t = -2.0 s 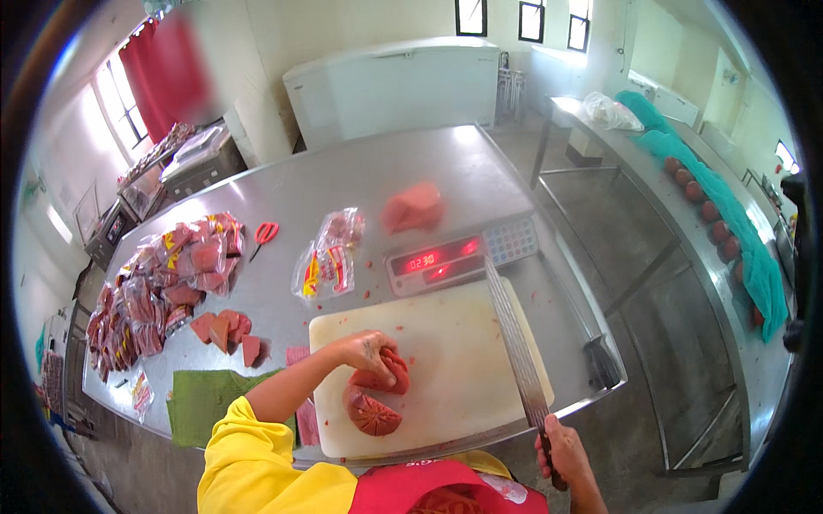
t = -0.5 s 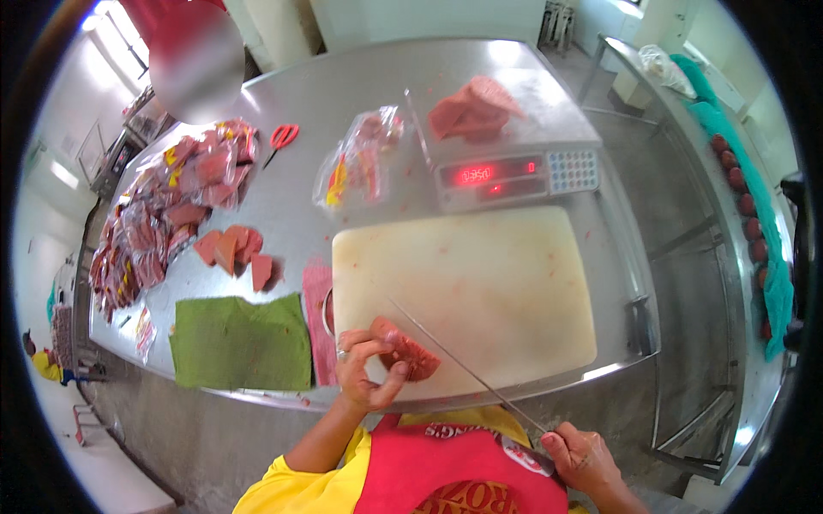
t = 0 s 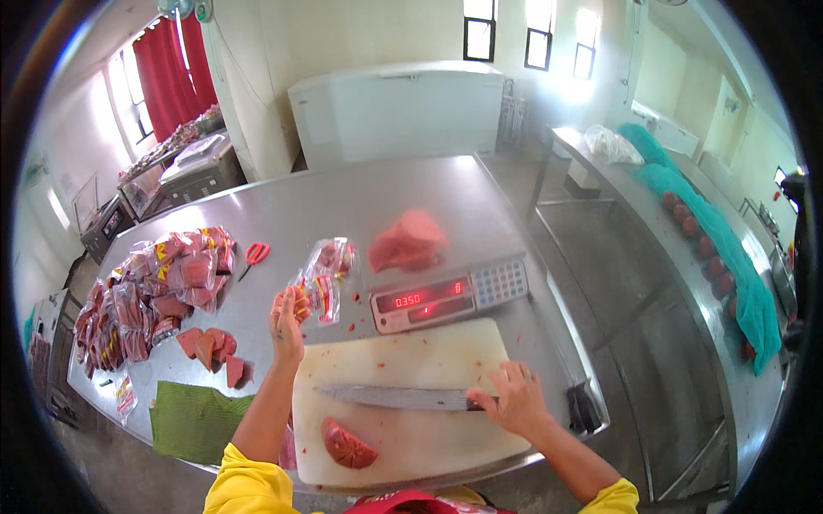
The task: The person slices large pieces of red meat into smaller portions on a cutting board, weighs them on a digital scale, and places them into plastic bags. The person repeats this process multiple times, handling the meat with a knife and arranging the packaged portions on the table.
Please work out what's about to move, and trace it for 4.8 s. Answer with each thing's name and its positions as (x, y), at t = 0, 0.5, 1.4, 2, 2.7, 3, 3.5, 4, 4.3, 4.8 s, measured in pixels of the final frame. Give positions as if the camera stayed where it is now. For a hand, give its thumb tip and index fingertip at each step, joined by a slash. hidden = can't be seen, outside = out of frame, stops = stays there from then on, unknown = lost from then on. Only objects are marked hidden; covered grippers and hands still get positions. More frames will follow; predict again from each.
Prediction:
long kitchen knife: (414, 398) (439, 409) (439, 409) (439, 409) (439, 409) (442, 425) (404, 500) (359, 465) (369, 462) (407, 504)
stack of red meat slices: (408, 243) (396, 254) (265, 297) (250, 304) stops
left hand: (285, 289)/(297, 291) (336, 250)/(357, 254) (247, 289)/(257, 290) (172, 343)/(176, 342) (298, 449)/(289, 436) (341, 457)/(329, 442) (342, 452)/(338, 446) stops
right hand: (472, 389)/(490, 372) (401, 217)/(404, 218) (255, 278)/(271, 270) (218, 346)/(236, 332) (523, 405)/(518, 380) (505, 456)/(504, 443) outside (401, 491)/(426, 491) (415, 489)/(440, 490) outside

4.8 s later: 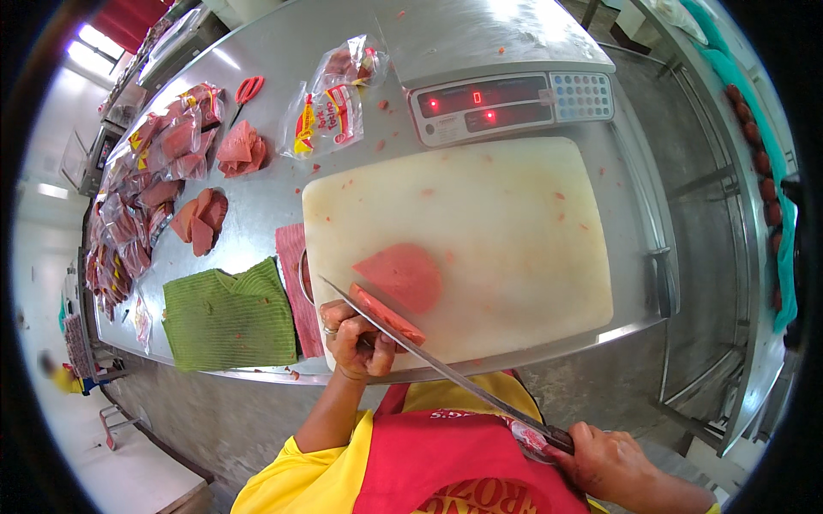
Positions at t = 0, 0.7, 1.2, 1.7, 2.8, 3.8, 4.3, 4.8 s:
long kitchen knife: (450, 373) (417, 272) (645, 297) (615, 284) (410, 368) (405, 374) (395, 365) (377, 331)
stack of rounded red meat slices: (403, 276) (403, 276) (414, 267) (476, 33) stops
left hand: (387, 332)/(372, 323) (349, 263)/(332, 247) (418, 274)/(414, 246) (378, 70)/(371, 74) (386, 347)/(374, 330) (377, 349)/(366, 335) (378, 349)/(369, 336) (383, 349)/(374, 333)
right hand: (545, 454)/(578, 444) (484, 350)/(496, 372) (612, 363)/(599, 384) (597, 373)/(591, 390) (508, 442)/(541, 436) (519, 464)/(547, 452) (502, 452)/(534, 447) (453, 397)/(482, 395)

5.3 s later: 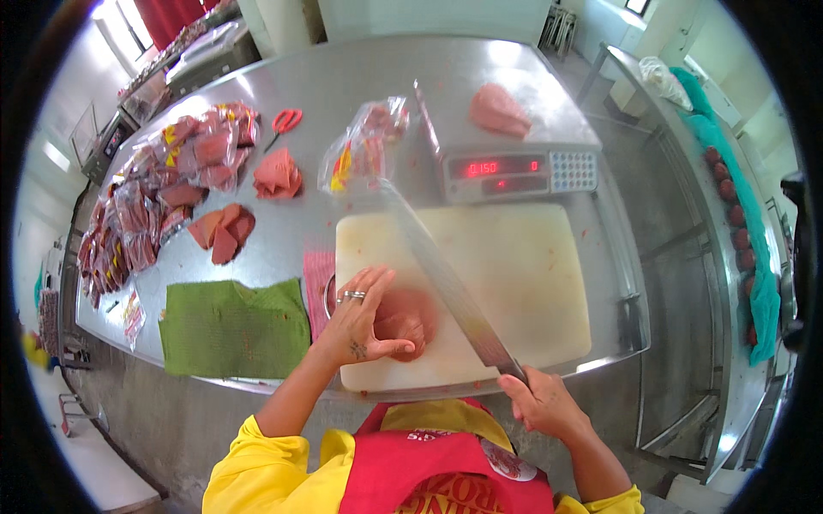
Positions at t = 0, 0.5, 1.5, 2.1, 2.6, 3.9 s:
long kitchen knife: (459, 302) (554, 326) (496, 364) (508, 324) (501, 306) hidden
red meat end piece: (403, 329) (400, 329) (385, 361) (481, 114) hidden hidden
left hand: (408, 338)/(391, 278) (393, 367)/(405, 302) (396, 368)/(378, 331) (458, 91)/(428, 81) (335, 158)/(329, 152) (690, 430)/(691, 419)
right hand: (503, 378)/(515, 392) (559, 399)/(555, 419) (557, 390)/(572, 403) (548, 389)/(557, 396) (550, 373)/(561, 354) (562, 493)/(556, 496)

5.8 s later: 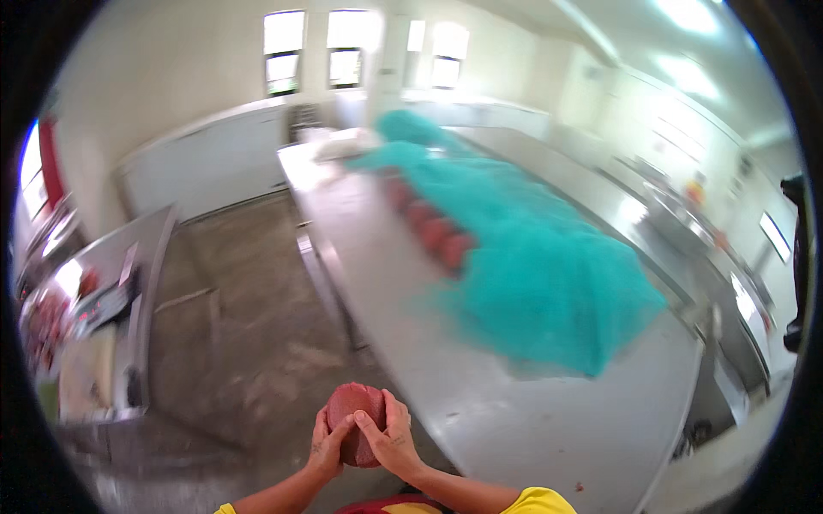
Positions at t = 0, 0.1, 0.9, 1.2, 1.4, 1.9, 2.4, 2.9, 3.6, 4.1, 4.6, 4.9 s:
long kitchen knife: hidden hidden (72, 399) (76, 391) (83, 391) (94, 401) (88, 385) (88, 385) (88, 385) (88, 385) (104, 400) (88, 415)
stack of rounded red meat slices: (76, 299) (76, 299) (76, 299) (76, 299) (76, 299) (76, 299) (76, 299) (74, 313) (62, 379) (53, 375) stops
large red meat loaf: (358, 421) (313, 440) (115, 497) hidden (62, 395) (69, 395) (73, 406) stops
left hand: (350, 414)/(340, 402) (304, 437)/(295, 425) unknown
right hand: (360, 414)/(389, 391) (312, 439)/(338, 409) (100, 480)/(110, 472) (100, 421)/(94, 399) (108, 422)/(106, 404) (108, 436)/(114, 433) (81, 320)/(92, 313) (68, 301)/(77, 295) (58, 366)/(64, 361) (82, 385)/(87, 371) (106, 423)/(110, 418) (81, 433)/(89, 433)

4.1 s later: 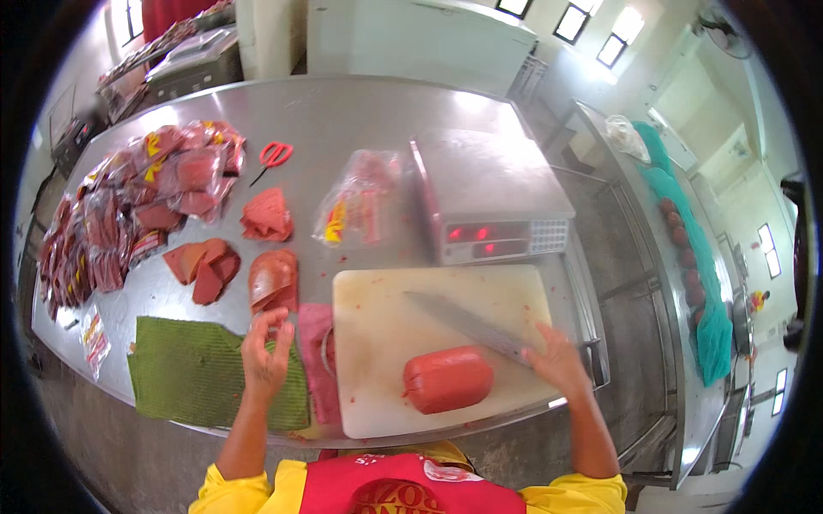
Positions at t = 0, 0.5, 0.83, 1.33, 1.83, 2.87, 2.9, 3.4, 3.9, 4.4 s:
long kitchen knife: (478, 330) (491, 354) (512, 396) (501, 412) (476, 421) (423, 375) (422, 377) (480, 395) (468, 424) (409, 361)
large red meat loaf: (447, 379) (447, 379) (447, 379) (447, 376) (441, 380) (427, 385) (426, 387) (421, 392) stops
left hand: (290, 328)/(285, 316) (413, 394)/(407, 385) (424, 382)/(391, 372) (439, 384)/(435, 375) (424, 394)/(423, 382) (433, 417)/(396, 365) (432, 419)/(391, 368) (424, 401)/(404, 373) (419, 400)/(412, 385) (370, 346)/(359, 328)
right hand: (529, 352)/(539, 327) (552, 398)/(556, 389) (573, 437)/(580, 428) (581, 456)/(589, 445) (562, 465)/(575, 455) (491, 416)/(497, 413) (488, 421)/(494, 418) (521, 426)/(533, 420) (549, 461)/(566, 451) (477, 412)/(486, 408)

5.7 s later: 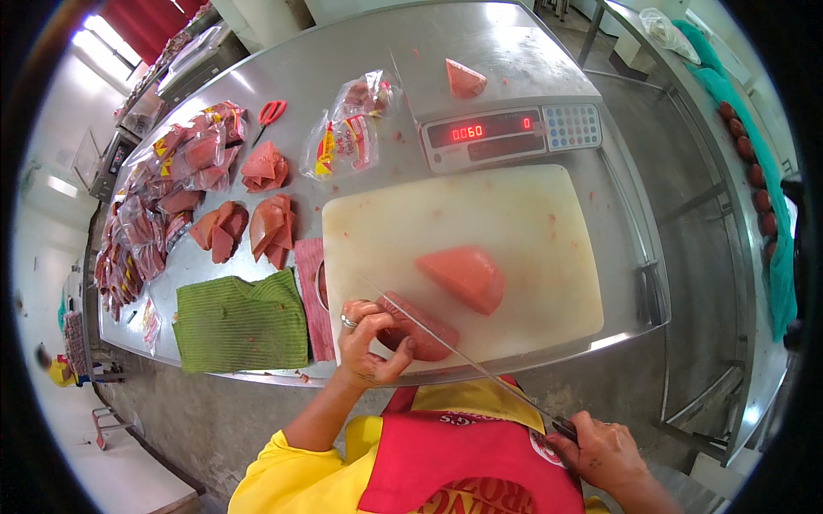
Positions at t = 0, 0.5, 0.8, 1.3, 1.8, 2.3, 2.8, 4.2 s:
long kitchen knife: (476, 366) (464, 352) (409, 304) (600, 258) (586, 260) (489, 349) (460, 382) (606, 274)
thick red meat slice: hidden hidden (421, 292) (412, 286) (459, 81) (466, 56) stops
left hand: (403, 336)/(390, 323) (414, 339)/(403, 325) (357, 290)/(350, 279) (393, 284)/(394, 269) (449, 85)/(452, 68) (384, 320)/(376, 309) (409, 347)/(397, 332) (403, 105)/(399, 85)
right hand: (550, 442)/(579, 433) (507, 396)/(534, 390) (469, 360)/(489, 359) (614, 357)/(611, 373) (605, 361)/(603, 375) (554, 425)/(578, 422) (545, 458)/(575, 450) (609, 376)/(604, 392)

